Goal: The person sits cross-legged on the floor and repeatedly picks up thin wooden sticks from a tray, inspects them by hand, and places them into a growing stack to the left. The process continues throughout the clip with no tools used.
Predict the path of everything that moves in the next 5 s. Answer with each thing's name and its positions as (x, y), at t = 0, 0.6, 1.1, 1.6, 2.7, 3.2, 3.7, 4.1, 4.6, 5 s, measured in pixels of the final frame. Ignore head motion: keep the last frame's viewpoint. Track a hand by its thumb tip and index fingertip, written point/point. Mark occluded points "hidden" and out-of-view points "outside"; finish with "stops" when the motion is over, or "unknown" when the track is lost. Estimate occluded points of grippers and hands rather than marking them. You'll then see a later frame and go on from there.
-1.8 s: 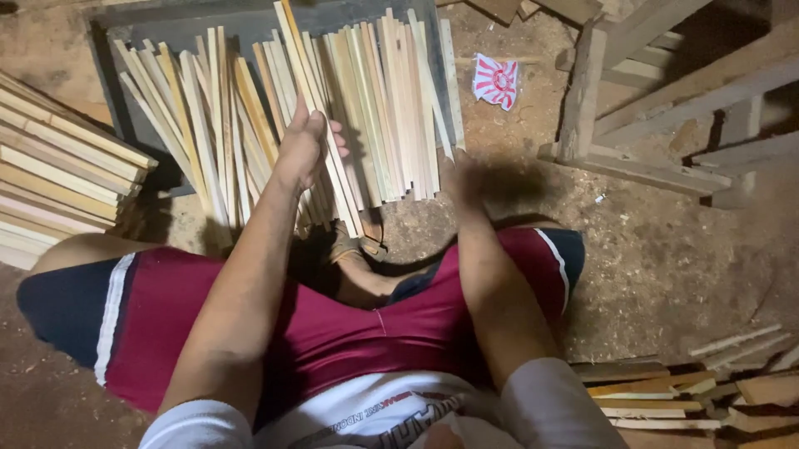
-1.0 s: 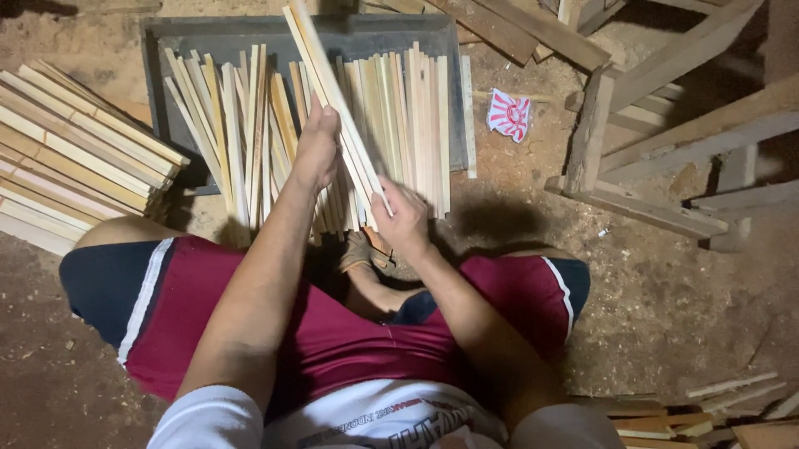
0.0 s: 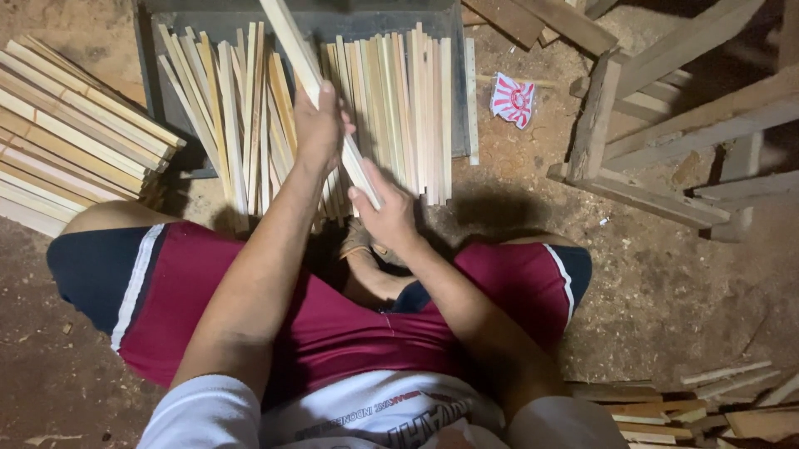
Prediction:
bundle of wooden sticks: (320, 97) (325, 96) (353, 128) (378, 143) (399, 145) (409, 151) (343, 134) (395, 153) (390, 139) (332, 101)
thin rubber band: hidden hidden hidden hidden (425, 138) (469, 115) (368, 162) (447, 157) (407, 126) (323, 86)
left hand: (330, 81)/(330, 82) (331, 77)/(342, 91) (365, 67)/(370, 70) (410, 125)/(404, 123) (420, 126)/(432, 144) (419, 156)/(412, 169) (369, 88)/(363, 105) (423, 165)/(414, 157) (417, 162)/(400, 143) (358, 95)/(333, 66)
right hand: (353, 192)/(367, 159) (355, 191)/(358, 182) (397, 164)/(396, 158) (466, 154)/(463, 157) (434, 132)/(428, 133) (527, 82)/(487, 70) (382, 205)/(368, 200) (516, 106)/(494, 111) (422, 141)/(414, 125) (349, 197)/(372, 151)

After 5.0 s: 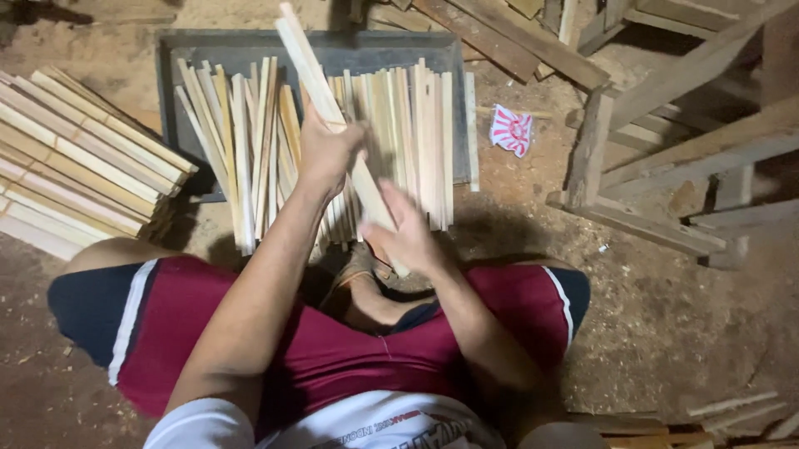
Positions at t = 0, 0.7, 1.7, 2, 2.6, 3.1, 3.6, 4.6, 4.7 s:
bundle of wooden sticks: (343, 137) (316, 125) (492, 101) (407, 159) (355, 174) (335, 181) (365, 164) (312, 126) (315, 123)
thin rubber band: (335, 123) hidden (457, 116) (424, 141) (362, 188) (344, 190) (369, 167) hidden hidden
left hand: (367, 132)/(345, 105) (331, 98)/(337, 114) (359, 133)/(371, 150) (388, 131)/(390, 133) (327, 105)/(333, 108) (272, 85)/(265, 74) (375, 137)/(373, 141) (313, 123)/(324, 121) (336, 136)/(342, 143)
right hand: (356, 227)/(379, 182) (364, 223)/(362, 214) (469, 103)/(477, 90) (390, 172)/(396, 184) (363, 217)/(355, 206) (364, 230)/(352, 225) (376, 198)/(378, 216) (355, 208)/(354, 218) (355, 206)/(353, 217)

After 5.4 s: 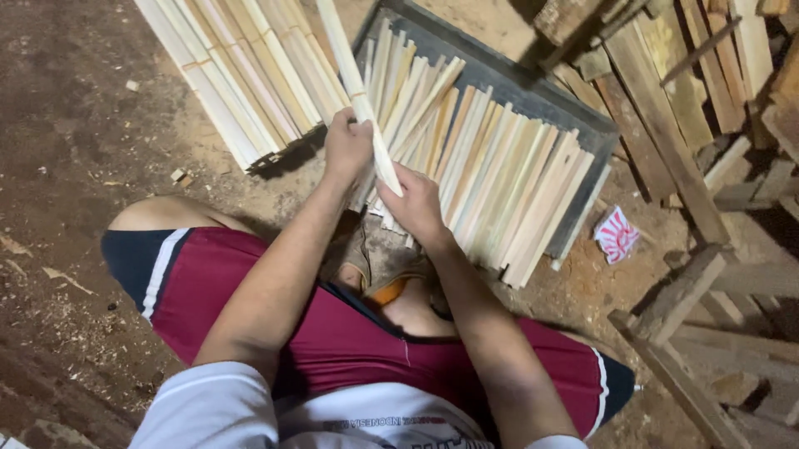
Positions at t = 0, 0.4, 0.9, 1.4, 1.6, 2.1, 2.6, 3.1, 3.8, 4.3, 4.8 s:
bundle of wooden sticks: (358, 95) (277, 60) (249, 33) hidden hidden hidden hidden hidden hidden hidden hidden
bundle of wooden sticks: hidden hidden hidden hidden hidden hidden hidden (580, 219) (535, 184) (526, 180) (527, 186)
thin rubber band: (357, 95) (278, 62) hidden hidden hidden hidden hidden hidden hidden hidden hidden
left hand: (369, 121)/(352, 111) (297, 99)/(285, 89) (278, 91)/(265, 80) (388, 103)/(403, 115) (435, 119)/(452, 138) (527, 198)/(520, 204) (524, 204)/(518, 209) (528, 209)/(521, 213) (542, 179)/(542, 181) (531, 175)/(523, 169) (543, 191)/(536, 189)
right hand: (375, 183)/(383, 161) (309, 141)/(316, 125) (287, 123)/(292, 120) (392, 122)/(400, 91) (430, 180)/(448, 150) (512, 254)/(531, 259) (527, 259)/(540, 263) (520, 262)/(526, 267) (506, 257)/(499, 251) (505, 255)/(498, 249) (502, 261)/(496, 251)

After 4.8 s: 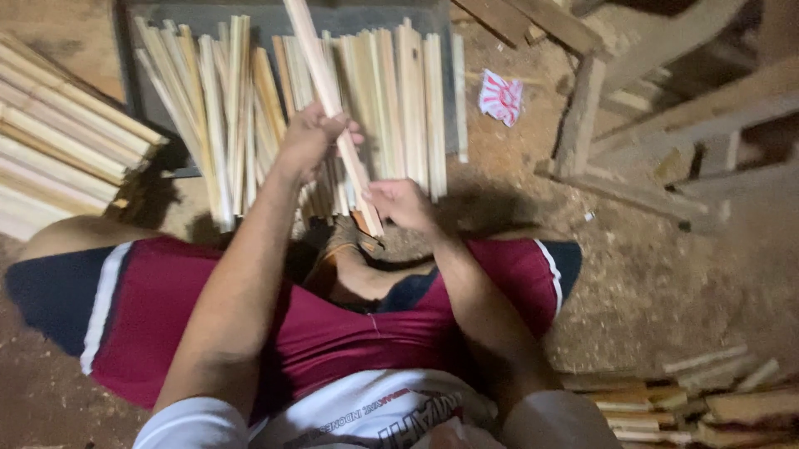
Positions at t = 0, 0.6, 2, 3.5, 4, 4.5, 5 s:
bundle of wooden sticks: (335, 115) (330, 112) (308, 93) (317, 103) (303, 99) (311, 105) (359, 96)
left hand: (348, 111)/(347, 111) (327, 105)/(338, 115) (321, 98)/(326, 101) (322, 98)/(329, 101) (313, 96)/(320, 98) (313, 89)/(316, 85) (371, 81)/(367, 74)
right hand: (371, 196)/(366, 189) (440, 169)/(439, 177) (352, 191)/(359, 186) (362, 174)/(364, 169) (342, 195)/(354, 164) (394, 155)/(381, 151) (348, 152)/(356, 149)

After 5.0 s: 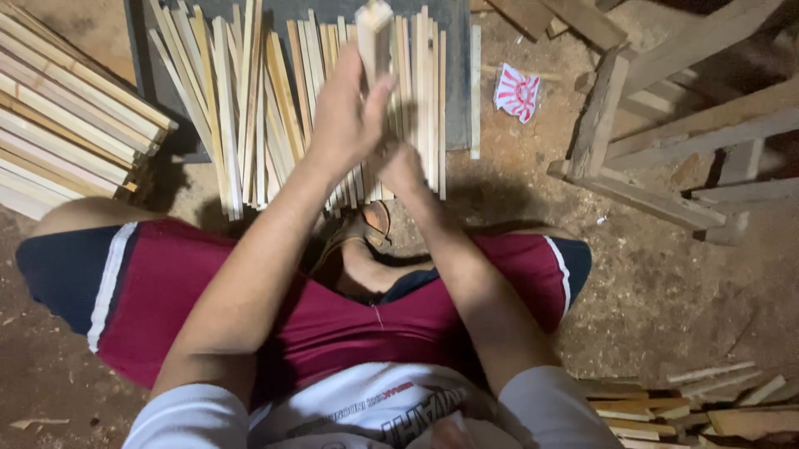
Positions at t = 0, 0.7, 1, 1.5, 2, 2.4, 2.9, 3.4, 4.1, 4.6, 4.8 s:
bundle of wooden sticks: (377, 87) (373, 95) (350, 103) (376, 124) (363, 118) (380, 132) (386, 150) (389, 156) (362, 144) (372, 142) (355, 143)
thin rubber band: hidden hidden hidden hidden hidden hidden (419, 134) (449, 138) (417, 143) (385, 124) (357, 112)
left hand: (392, 73)/(388, 65) (397, 75)/(387, 71) (361, 54)/(357, 73) (388, 82)/(387, 98) (379, 83)/(374, 100) (403, 101)/(409, 97) (410, 122)/(417, 145) (413, 154)/(411, 164) (413, 134)/(392, 139) (411, 138)/(404, 121) (371, 126)/(357, 86)
right hand: (362, 144)/(370, 142) (352, 157)/(366, 163) (348, 193)/(366, 194) (470, 161)/(464, 163) (468, 168)/(467, 172) (487, 125)/(484, 127) (435, 117)/(422, 121) (469, 92)/(452, 81) (460, 105)/(453, 114) (388, 153)/(371, 152) (378, 140)/(372, 126)

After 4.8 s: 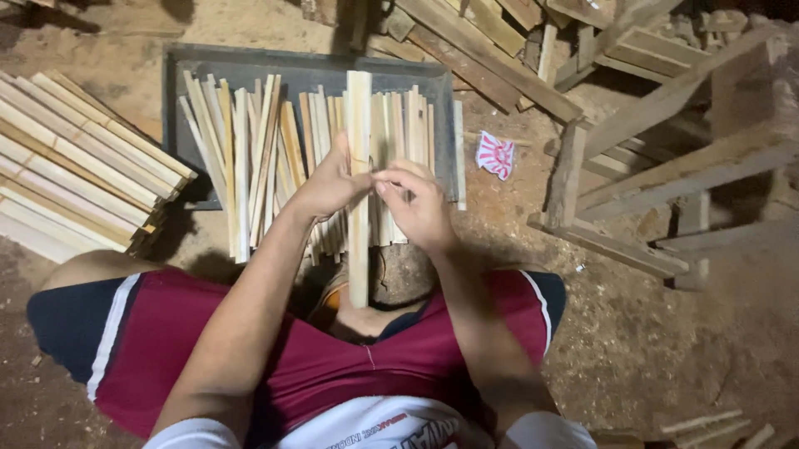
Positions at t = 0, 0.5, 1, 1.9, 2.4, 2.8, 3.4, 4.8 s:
bundle of wooden sticks: (360, 187) (295, 160) (306, 137) (270, 187) (240, 173) (374, 121) (296, 208) (61, 154)
thin rubber band: (362, 162) hidden hidden (278, 194) (243, 174) (373, 124) hidden hidden
left hand: (374, 173)/(363, 142) (269, 84)/(279, 102) (317, 128)/(327, 144) (187, 93)/(192, 91) (157, 119)/(177, 115) (323, 180)/(303, 158) (248, 122)/(259, 138) (118, 176)/(89, 178)
right hand: (379, 185)/(374, 174) (339, 248)/(342, 245) (339, 231)/(344, 222) (332, 263)/(327, 252) (345, 239)/(333, 229) (333, 127)/(342, 139) (290, 217)/(302, 214) (143, 202)/(146, 182)

